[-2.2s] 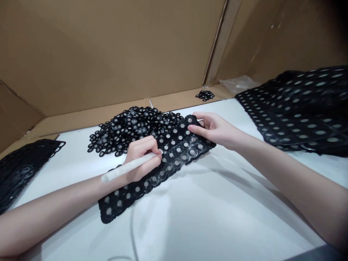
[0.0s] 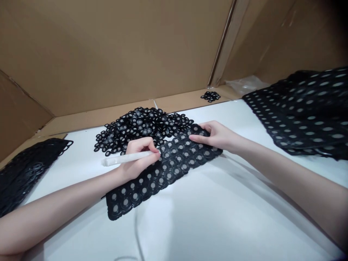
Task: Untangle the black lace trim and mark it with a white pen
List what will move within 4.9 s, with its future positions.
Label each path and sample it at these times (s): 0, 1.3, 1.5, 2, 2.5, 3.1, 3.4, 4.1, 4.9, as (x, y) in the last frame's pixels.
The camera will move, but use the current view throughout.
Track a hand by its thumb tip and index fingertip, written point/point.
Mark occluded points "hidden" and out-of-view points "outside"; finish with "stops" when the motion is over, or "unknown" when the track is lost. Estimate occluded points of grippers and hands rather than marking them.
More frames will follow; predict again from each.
black dotted lace strip: (166, 164) (168, 163) (170, 162) (168, 163) (168, 162) (171, 158) (174, 158) (170, 160) (179, 154)
white pen: (129, 157) (129, 166) (136, 165) (128, 167) (131, 169) (135, 171) (144, 174) (127, 180) (143, 184)
left hand: (158, 153)/(151, 157) (161, 159)/(155, 165) (164, 158)/(159, 164) (163, 158)/(157, 163) (164, 159)/(159, 164) (167, 167)/(163, 170) (171, 167)/(168, 171) (168, 172)/(160, 178) (175, 182)/(172, 182)
right hand: (186, 143)/(195, 139) (189, 137)/(199, 134) (190, 136)/(200, 134) (191, 134)/(200, 132) (190, 133)/(200, 132) (192, 133)/(204, 130) (191, 132)/(201, 130) (193, 135)/(203, 131) (190, 129)/(201, 130)

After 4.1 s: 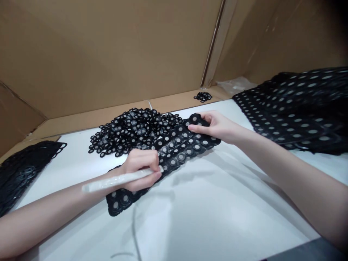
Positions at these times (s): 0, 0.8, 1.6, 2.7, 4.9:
black dotted lace strip: (164, 158) (172, 152) (168, 157) (172, 157) (178, 154)
white pen: (122, 179) (138, 182) (121, 168) (117, 172) (123, 172)
left hand: (161, 170)/(154, 175) (169, 179)/(167, 179) (154, 155)/(147, 161) (155, 159)/(147, 165) (163, 163)/(156, 167)
right hand: (185, 133)/(195, 129) (182, 128)/(192, 128) (188, 133)/(196, 130) (197, 131)/(208, 133) (205, 131)/(212, 128)

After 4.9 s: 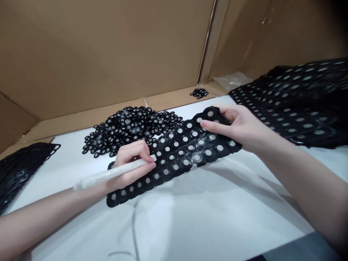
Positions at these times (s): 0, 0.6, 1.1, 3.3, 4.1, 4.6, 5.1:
black dotted lace strip: (171, 153) (171, 155) (174, 153) (179, 149) (179, 153) (177, 164) (173, 170)
white pen: (114, 173) (115, 163) (129, 165) (127, 175) (139, 183) (141, 180) (125, 160)
left hand: (155, 162)/(149, 166) (155, 162)/(147, 162) (162, 163)/(157, 163) (164, 172)/(154, 174) (173, 182)/(165, 182) (173, 180)/(167, 181) (158, 164)/(151, 164)
right hand: (196, 128)/(204, 125) (196, 127)/(206, 129) (197, 125)/(207, 126) (204, 117)/(209, 117) (203, 128)/(211, 126) (169, 135)/(169, 139) (158, 141)/(164, 148)

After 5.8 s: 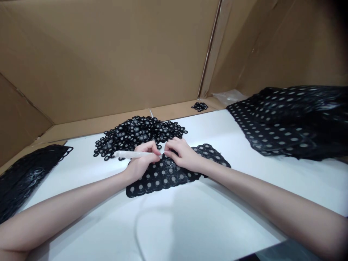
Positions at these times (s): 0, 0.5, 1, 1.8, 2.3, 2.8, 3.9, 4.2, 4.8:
white pen: (138, 154) (144, 161) (138, 156) (138, 167) (134, 168) (137, 177) (136, 182) (137, 182) (143, 177)
left hand: (159, 157)/(155, 157) (163, 160)/(160, 162) (162, 150)/(156, 161) (166, 161)/(157, 171) (163, 160)/(155, 171) (168, 169)/(158, 180) (168, 178)/(161, 188) (168, 178)/(161, 188) (173, 183)/(162, 193)
right hand: (165, 151)/(169, 156) (167, 153)/(170, 158) (167, 164)/(169, 159) (170, 165)/(176, 162) (171, 178)/(173, 163) (172, 179)/(174, 167) (173, 190)/(183, 172) stops

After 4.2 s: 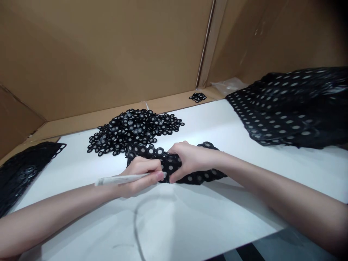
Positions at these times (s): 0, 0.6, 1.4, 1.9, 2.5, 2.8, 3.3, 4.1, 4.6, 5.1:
black dotted lace strip: (171, 165) (171, 165) (175, 166) (175, 167) (175, 168) (175, 168) (176, 168) (175, 170) (176, 170) (174, 173)
white pen: (129, 178) (135, 172) (132, 153) (134, 154) (128, 159) (129, 161) (131, 162) (129, 164) (125, 166) (126, 168)
left hand: (162, 173)/(156, 183) (167, 178)/(157, 188) (157, 147)/(153, 156) (160, 151)/(152, 160) (156, 154)/(152, 165) (157, 155)/(151, 165) (160, 158)/(147, 166) (159, 159)/(148, 168) (156, 164)/(147, 174) (157, 165)/(149, 176)
right hand: (168, 185)/(179, 165) (170, 184)/(179, 165) (163, 150)/(165, 149) (166, 151)/(167, 152) (164, 160)/(166, 153) (165, 160)/(166, 154) (168, 161)/(170, 151) (166, 166)/(171, 152) (165, 168)/(178, 154) (166, 169)/(173, 162)

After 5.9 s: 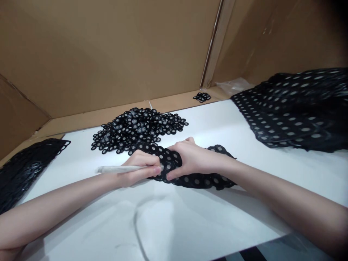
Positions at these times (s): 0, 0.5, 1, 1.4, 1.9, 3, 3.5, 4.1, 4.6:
black dotted lace strip: (174, 163) (175, 166) (175, 167) (174, 167) (183, 170) (177, 165) (178, 164) (178, 164) (178, 168)
white pen: (128, 169) (129, 173) (128, 166) (132, 167) (133, 160) (120, 157) (123, 156) (123, 157) (112, 172)
left hand: (161, 169)/(151, 179) (162, 174)/(151, 184) (162, 172)/(149, 182) (164, 179)/(151, 187) (153, 186)/(137, 189) (149, 151)/(139, 163) (151, 154)/(142, 166) (151, 154)/(143, 165) (146, 157)/(140, 170)
right hand: (165, 180)/(177, 164) (169, 180)/(172, 167) (170, 180)/(175, 171) (170, 180)/(174, 171) (169, 173)/(162, 151) (156, 152)/(159, 153) (161, 144)/(152, 143) (160, 139)/(151, 143) (154, 163)/(149, 149)

